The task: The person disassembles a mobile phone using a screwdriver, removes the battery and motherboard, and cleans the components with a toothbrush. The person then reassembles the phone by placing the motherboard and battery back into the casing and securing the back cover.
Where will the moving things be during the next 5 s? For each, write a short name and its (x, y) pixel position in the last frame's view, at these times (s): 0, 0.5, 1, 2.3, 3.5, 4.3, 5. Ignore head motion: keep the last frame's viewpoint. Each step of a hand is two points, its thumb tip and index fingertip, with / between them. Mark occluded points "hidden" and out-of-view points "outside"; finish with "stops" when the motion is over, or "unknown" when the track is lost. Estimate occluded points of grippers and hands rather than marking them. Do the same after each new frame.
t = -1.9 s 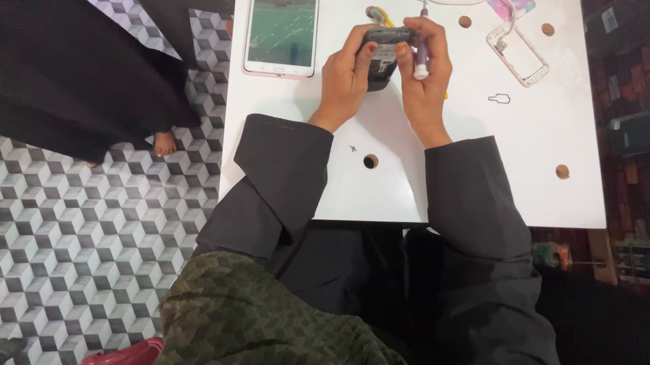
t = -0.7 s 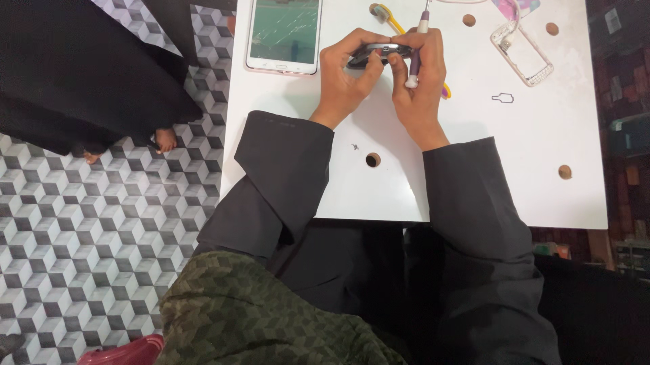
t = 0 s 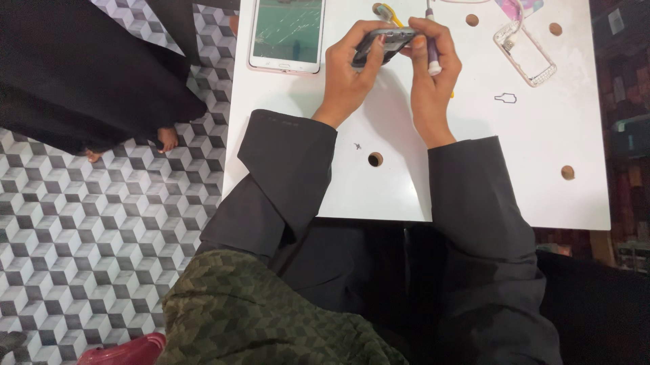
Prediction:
purple and white screwdriver: (432, 45) (435, 46) (430, 47) (416, 51) (410, 57) (381, 70) (386, 66)
black phone housing with white label: (384, 48) (390, 54) (385, 55) (381, 57) (368, 43) (362, 34) (357, 44)
left hand: (382, 39)/(387, 30) (384, 40)/(394, 33) (376, 33)/(386, 24) (372, 31)/(382, 22) (364, 29)/(364, 11) (365, 30)/(358, 7) (365, 30)/(355, 20)
right hand: (418, 38)/(410, 24) (418, 38)/(415, 39) (418, 41)/(407, 33) (403, 42)/(396, 38) (399, 54)/(397, 37) (367, 61)/(364, 57) (372, 62)/(371, 61)

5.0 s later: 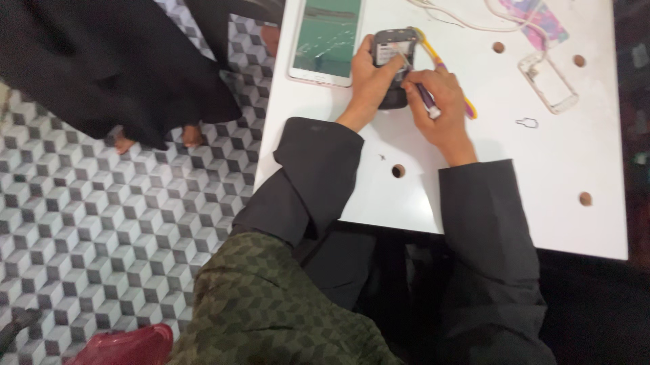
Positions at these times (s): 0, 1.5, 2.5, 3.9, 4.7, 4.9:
purple and white screwdriver: (421, 90) (417, 97) (417, 100) (416, 103) (409, 110) (435, 100)
right hand: (409, 85)/(408, 84) (403, 83)/(403, 88) (404, 87)/(404, 91) (403, 87)/(403, 93) (398, 96)/(399, 108) (426, 83)/(414, 102)

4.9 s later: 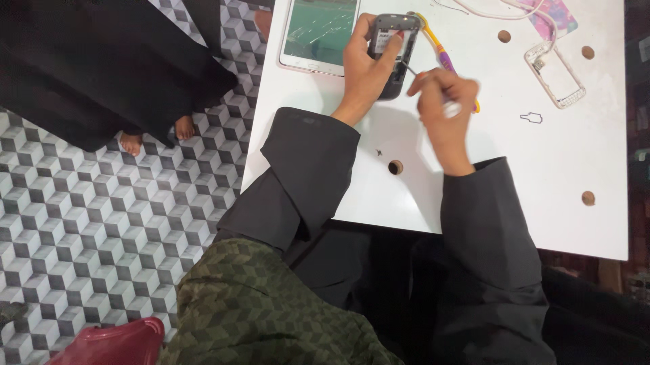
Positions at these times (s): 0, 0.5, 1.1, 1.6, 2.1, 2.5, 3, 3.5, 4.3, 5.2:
purple and white screwdriver: (435, 92) (435, 94) (439, 91) (432, 90) (425, 89) (425, 89) (408, 100) (428, 89) (452, 81) (460, 81)
black phone housing with white label: (392, 56) (391, 54) (395, 47) (402, 55) (397, 55) (397, 55) (399, 55) (394, 52) (402, 70) (414, 71)
yellow and purple toothbrush: (446, 61) (446, 61) (446, 61) (446, 61) (446, 61) (446, 61) (446, 61) (446, 61) (446, 61) (432, 38)
left hand: (398, 34)/(390, 31) (394, 31)/(393, 25) (402, 42)/(395, 16) (395, 50)/(376, 43) (390, 42)/(386, 35) (389, 43)/(382, 39) (392, 46)/(384, 41) (387, 42)/(377, 40) (396, 59)/(388, 52) (402, 72)/(421, 42)
right hand: (425, 74)/(411, 94) (441, 67)/(416, 95) (450, 68)/(424, 90) (437, 72)/(418, 94) (427, 70)/(409, 93) (428, 69)/(408, 94) (388, 83)/(392, 94) (414, 67)/(402, 94) (441, 45)/(427, 83) (466, 48)/(454, 26)

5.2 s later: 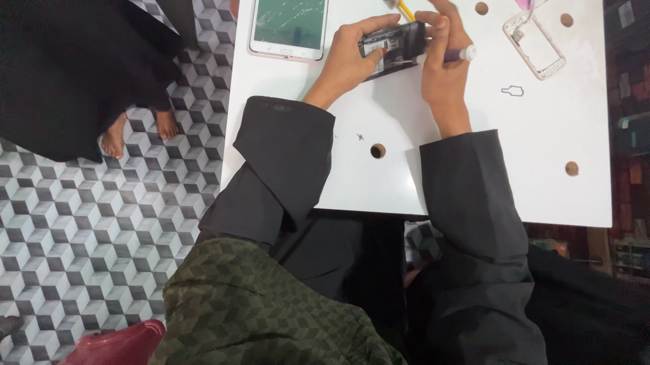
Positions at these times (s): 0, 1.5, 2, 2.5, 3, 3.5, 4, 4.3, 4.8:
purple and white screwdriver: (439, 57) (433, 51) (484, 47) (477, 54) (474, 24) (449, 46) (460, 16) (470, 20) (456, 30)
black phone housing with white label: (392, 50) (393, 57) (395, 54) (399, 65) (402, 68) (403, 78) (404, 65) (398, 55) (390, 49)
yellow and purple toothbrush: (408, 14) (473, 10) stops
left hand: (381, 52)/(397, 19) (392, 65)/(403, 32) (390, 61)/(396, 30) (413, 68)/(412, 31) (408, 94)/(419, 43) (414, 99)/(415, 71) (415, 84)/(422, 49) (406, 45)/(402, 19) (381, 37)/(391, 21)
right hand: (442, 22)/outside (438, 40)/(421, 15) (486, 50)/(478, 20) (467, 51)/(469, 15) (491, 1)/(474, 9) (444, 35)/(447, 40) outside/(455, 6) outside/(467, 16) (474, 10)/(447, 28)

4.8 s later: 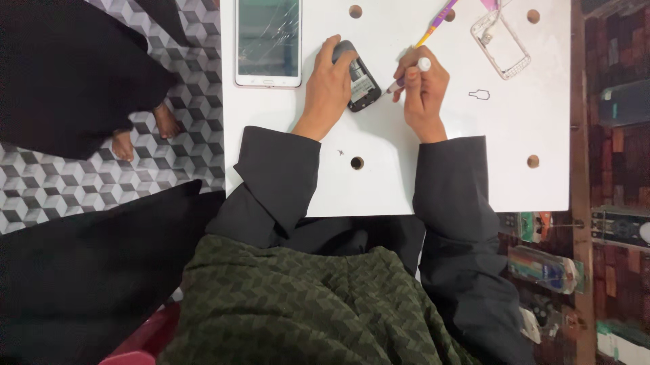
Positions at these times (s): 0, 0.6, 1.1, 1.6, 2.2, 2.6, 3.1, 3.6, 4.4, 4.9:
purple and white screwdriver: (404, 79) (379, 86) (412, 61) (403, 64) (394, 67) (381, 73) (396, 65) (398, 65) (392, 79) (394, 73)
black phone housing with white label: (355, 78) (349, 83) (350, 94) (347, 97) (339, 102) (340, 82) (320, 46) (340, 25) (334, 39) (339, 41)
blue phone motherboard: hidden hidden hidden hidden hidden (355, 100) (355, 100) (355, 100) (364, 112) (366, 112)
left hand: (347, 68)/(354, 54) (350, 71)/(353, 58) (366, 70)/(360, 71) (363, 65)/(357, 73) (362, 61)/(350, 77) (351, 50)/(346, 60) (301, 33)/(319, 41) (352, 47)/(324, 3) (351, 63)/(347, 56) (362, 82)/(351, 80)
right hand: (414, 68)/(399, 72) (373, 80)/(373, 82) (430, 41)/(414, 51) (421, 43)/(405, 53) (413, 44)/(398, 59) (389, 52)/(378, 71) (373, 64)/(379, 61) (377, 71)/(388, 66) (370, 79)/(386, 80) (382, 70)/(386, 64)

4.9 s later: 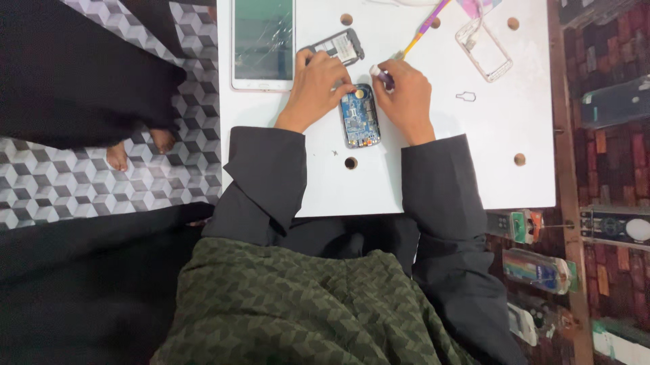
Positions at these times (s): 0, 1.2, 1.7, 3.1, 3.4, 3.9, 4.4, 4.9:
purple and white screwdriver: (386, 79) (432, 55) (394, 77) (380, 90) (383, 88) (391, 78) (378, 84) (399, 70)
blue phone motherboard: (360, 116) (405, 39) (381, 61) stops
phone front frame with display: hidden (359, 108) (356, 106) (357, 81) (363, 80) (353, 86) (349, 82) (359, 83)
left hand: (355, 88)/(345, 86) (354, 78)/(351, 63) (352, 82)/(348, 81) (355, 59)/(348, 41) (356, 61)/(354, 30) (351, 59)/(356, 26) (339, 52)/(343, 26) (358, 62)/(365, 52)
right hand: (375, 76)/(378, 71) (415, 53)/(415, 44) (382, 79)/(377, 64) (362, 84)/(368, 61) (364, 82)/(375, 63) (363, 79)/(374, 71) (360, 87)/(370, 75) (373, 69)/(383, 65)

